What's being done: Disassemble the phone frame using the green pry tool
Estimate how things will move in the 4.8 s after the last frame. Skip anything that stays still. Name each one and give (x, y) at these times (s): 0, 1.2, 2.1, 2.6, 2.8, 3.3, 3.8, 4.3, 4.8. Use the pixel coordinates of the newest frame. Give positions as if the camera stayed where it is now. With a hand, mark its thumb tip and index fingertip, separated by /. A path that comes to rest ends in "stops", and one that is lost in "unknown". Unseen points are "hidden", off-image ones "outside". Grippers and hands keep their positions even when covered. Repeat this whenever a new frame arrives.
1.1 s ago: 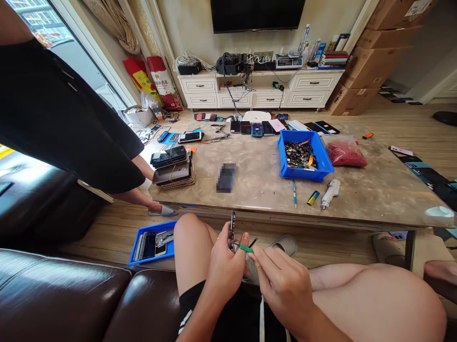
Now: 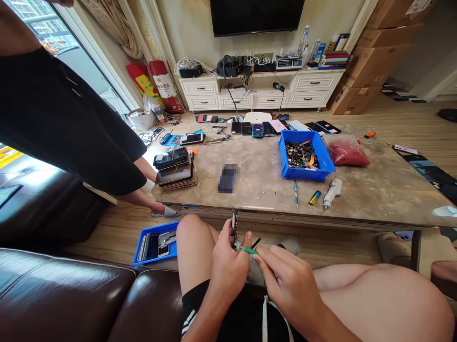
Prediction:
black phone frame: (234, 230) (232, 229) (243, 233) stops
green pry tool: (254, 252) (252, 252) (261, 244) (262, 243) (261, 243) (262, 244) (263, 243) (263, 243) (267, 246)
left hand: (249, 231)/(240, 223) (248, 230)/(240, 223) (248, 244)/(234, 222) (253, 246)/(230, 223) (253, 247)/(230, 224) (255, 250)/(231, 224) (256, 248)/(233, 224) (256, 246)/(232, 223) (256, 246)/(236, 221)
right hand: (259, 256)/(255, 263) (258, 256)/(250, 252) (258, 246)/(253, 250) (261, 251)/(259, 256) (263, 252)/(260, 256) (264, 252)/(257, 252) (265, 252)/(260, 255) (265, 251)/(258, 251) (261, 250)/(261, 255)

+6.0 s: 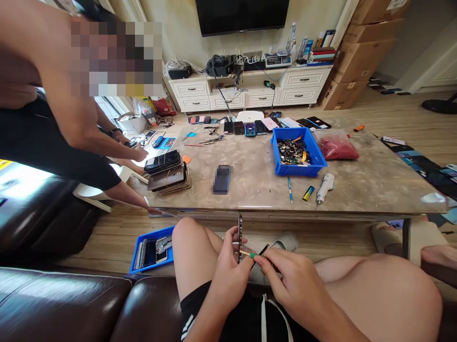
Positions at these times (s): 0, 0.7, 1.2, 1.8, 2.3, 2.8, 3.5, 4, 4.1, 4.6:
black phone frame: (240, 238) (235, 238) (234, 238) (231, 239) (232, 241) (235, 244) (239, 248) (241, 252) (241, 253) (245, 244)
green pry tool: (255, 256) (255, 261) (253, 258) (251, 256) (248, 252) (258, 246) (246, 256) (243, 260) (244, 260) (261, 251)
right hand: (259, 258)/(267, 274) (258, 262)/(265, 278) (258, 260)/(267, 278) (254, 256)/(259, 271) (255, 254)/(255, 265) (247, 252)/(243, 250) (252, 258)/(249, 263) (252, 263)/(247, 263) (253, 261)/(248, 261) (256, 248)/(255, 249)

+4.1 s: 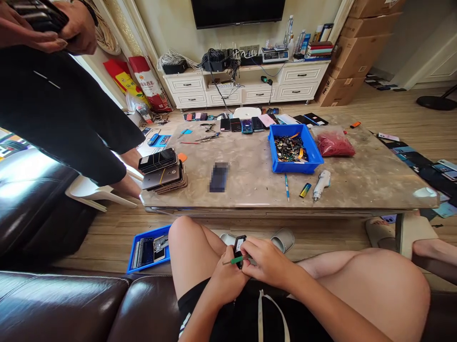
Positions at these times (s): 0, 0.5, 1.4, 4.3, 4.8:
black phone frame: (239, 251) (242, 242) (236, 237) (244, 234) (243, 234)
green pry tool: (241, 258) (258, 249) (249, 259) (265, 263) (271, 253)
left hand: (248, 266)/(248, 264) (255, 251)/(249, 239) (250, 241)/(237, 227) (254, 236)/(243, 222) (260, 238)/(245, 223)
right hand: (250, 259)/(245, 259) (253, 246)/(252, 247) (252, 245)/(243, 240) (260, 245)/(259, 252) (253, 243)/(252, 244)

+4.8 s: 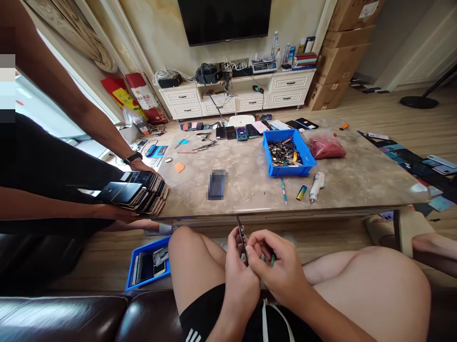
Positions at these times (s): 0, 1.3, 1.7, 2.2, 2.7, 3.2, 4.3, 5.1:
black phone frame: (242, 241) (239, 249) (238, 249) (238, 248) (235, 249) (233, 248) (233, 242) (242, 255)
green pry tool: (270, 258) (258, 256) (257, 257) (256, 256) (254, 257) (253, 257) (252, 252) (327, 233)
left hand: (259, 244)/(244, 230) (251, 254)/(243, 233) (252, 254)/(242, 233) (251, 255)/(243, 234) (247, 258)/(238, 234) (243, 257)/(236, 236) (243, 255)/(239, 233) (255, 263)/(248, 230)
right hand: (252, 250)/(251, 251) (263, 260)/(271, 275) (263, 260)/(271, 277) (262, 258)/(271, 276) (257, 259)/(266, 278) (256, 259)/(260, 276) (252, 253)/(264, 274) (336, 226)/(297, 228)

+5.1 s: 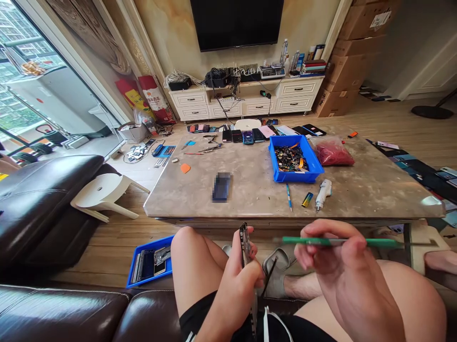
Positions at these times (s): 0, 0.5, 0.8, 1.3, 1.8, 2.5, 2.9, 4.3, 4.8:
black phone frame: (247, 258) (250, 265) (250, 266) (250, 266) (253, 270) (257, 275) stops
green pry tool: (338, 242) (320, 264) (315, 259) (313, 261) (310, 265) (314, 278) (313, 275) (315, 265) (315, 264)
left hand: (260, 268)/(254, 234) (266, 272)/(258, 234) (266, 270)/(257, 234) (267, 275)/(260, 236) unknown
right hand: (348, 236)/(307, 235) (299, 263)/(292, 255) (295, 261)/(289, 251) (294, 262)/(287, 252) (296, 261)/(286, 258) (300, 274)/(290, 268) (299, 273)/(291, 267) (297, 268)/(291, 263) (298, 266)/(290, 262)

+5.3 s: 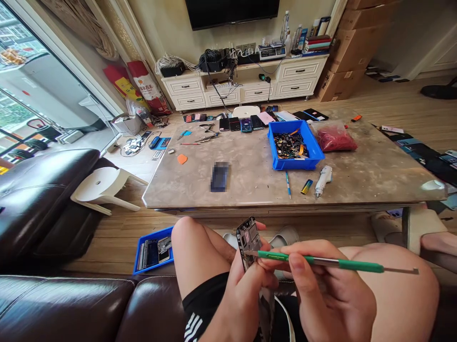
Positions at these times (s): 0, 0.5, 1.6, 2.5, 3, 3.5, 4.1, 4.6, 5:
black phone frame: (253, 259) (252, 259) (259, 268) (251, 245) (248, 237) (248, 238) (250, 243) stops
green pry tool: (318, 261) (303, 231) (291, 216) (288, 227) (282, 233) (278, 230) (282, 231) (282, 232) (282, 235)
left hand: (271, 269)/(270, 242) (265, 264)/(265, 236) (274, 282)/(273, 274) (241, 225)/(241, 217) (240, 227)/(229, 214) (240, 229)/(235, 216) (239, 229)/(240, 218) unknown
right hand: (291, 257)/(283, 254) (289, 238)/(280, 240) (283, 217)/(279, 227) (268, 226)/(264, 233) (258, 238)/(258, 239) (255, 236)/(259, 241) (258, 241)/(261, 244) (259, 241)/(259, 245) (262, 239)/(261, 247)

